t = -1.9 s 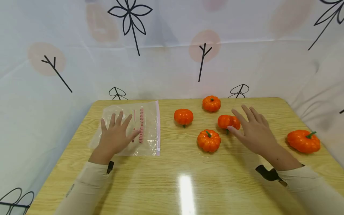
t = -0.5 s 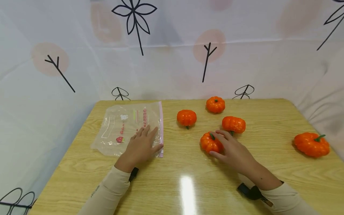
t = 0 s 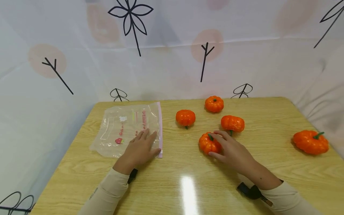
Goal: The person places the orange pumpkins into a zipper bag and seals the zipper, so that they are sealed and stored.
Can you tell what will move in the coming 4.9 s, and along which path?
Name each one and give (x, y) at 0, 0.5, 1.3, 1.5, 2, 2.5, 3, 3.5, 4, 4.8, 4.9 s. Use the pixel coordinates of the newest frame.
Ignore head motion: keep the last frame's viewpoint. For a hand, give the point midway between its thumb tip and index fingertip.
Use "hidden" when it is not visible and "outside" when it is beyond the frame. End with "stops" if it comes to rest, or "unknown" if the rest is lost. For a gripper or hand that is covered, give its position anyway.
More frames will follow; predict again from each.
clear zipper bag with pink strip: (131, 130) (132, 132) (132, 138) (132, 138) (133, 138) (133, 138) (133, 137) (133, 138) (134, 140) (139, 142) (138, 142)
small orange pumpkin: (210, 144) (208, 146) (206, 148) (206, 148) (205, 148) (205, 149) (205, 148) (204, 149) (193, 144) (182, 133) (182, 133)
left hand: (163, 141) (163, 142) (167, 148) (167, 147) (163, 148) (161, 149) (162, 148) (163, 147) (164, 148) (167, 151) (167, 151)
right hand: (215, 144) (214, 146) (211, 148) (210, 149) (210, 149) (210, 149) (210, 149) (209, 150) (198, 146) (187, 134) (186, 134)

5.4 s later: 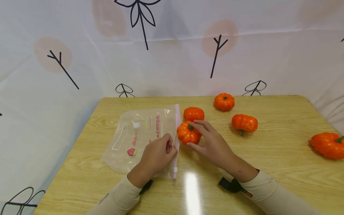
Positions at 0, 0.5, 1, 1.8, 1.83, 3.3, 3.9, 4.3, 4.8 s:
clear zipper bag with pink strip: (145, 140) (145, 142) (147, 143) stops
small orange pumpkin: (189, 133) (186, 136) (185, 138) (185, 142) (185, 142) (178, 142) (172, 140) (171, 139) (173, 137)
left hand: (176, 149) (179, 149) (180, 150) (182, 154) stops
right hand: (194, 135) (191, 139) (189, 142) (190, 144) (190, 144) (191, 146) (188, 149) (188, 148) (195, 136)

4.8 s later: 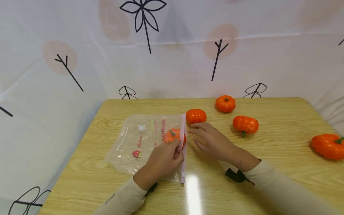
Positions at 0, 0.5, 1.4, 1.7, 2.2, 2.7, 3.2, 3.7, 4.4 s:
small orange pumpkin: (196, 117) (195, 118) (194, 118) (195, 118) (198, 120) (199, 123) (202, 127) (200, 134) (197, 141)
right hand: (197, 137) (197, 125) (195, 120) (196, 120) (200, 120) (202, 123) (205, 126) (205, 131) (202, 136)

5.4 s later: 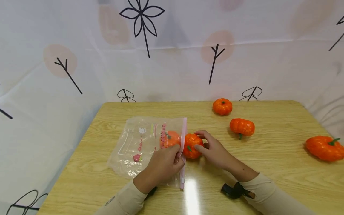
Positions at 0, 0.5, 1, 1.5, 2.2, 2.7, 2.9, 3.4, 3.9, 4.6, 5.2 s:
clear zipper bag with pink strip: (150, 149) (152, 149) (153, 150) (154, 150) (157, 150) (158, 150) (158, 149) (160, 146) stops
small orange pumpkin: (171, 140) (170, 141) (169, 140) (168, 139) (168, 138) (167, 136) (168, 135) (170, 132) (170, 131) stops
small orange pumpkin: (192, 146) (191, 145) (190, 146) (188, 146) (187, 145) (188, 143) (188, 142) (190, 139) (188, 139) (187, 139) (183, 142)
left hand: (183, 160) (184, 162) (185, 162) (185, 162) (189, 164) stops

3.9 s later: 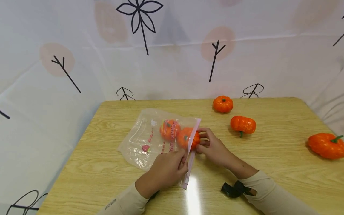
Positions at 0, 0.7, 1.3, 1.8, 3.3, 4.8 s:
small orange pumpkin: (189, 138) (187, 138) (183, 141) (179, 142) stops
small orange pumpkin: (243, 125) (243, 125) (243, 125) (243, 125) (243, 125) (235, 127)
right hand: (201, 139) (201, 142) (198, 145) (199, 145) (235, 125) (235, 129)

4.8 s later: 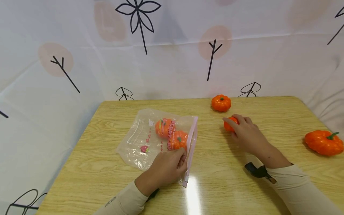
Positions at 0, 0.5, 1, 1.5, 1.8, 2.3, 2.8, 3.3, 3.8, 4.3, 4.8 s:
small orange pumpkin: (233, 125) (226, 129) (221, 133) (217, 139) (215, 140) (212, 139) (208, 140) (206, 139) (205, 138) (204, 140) (201, 141)
right hand: (233, 127) (226, 132) (222, 135) (217, 139) (216, 140) (214, 135) (212, 133) (212, 132) (212, 132) (211, 134) (209, 135)

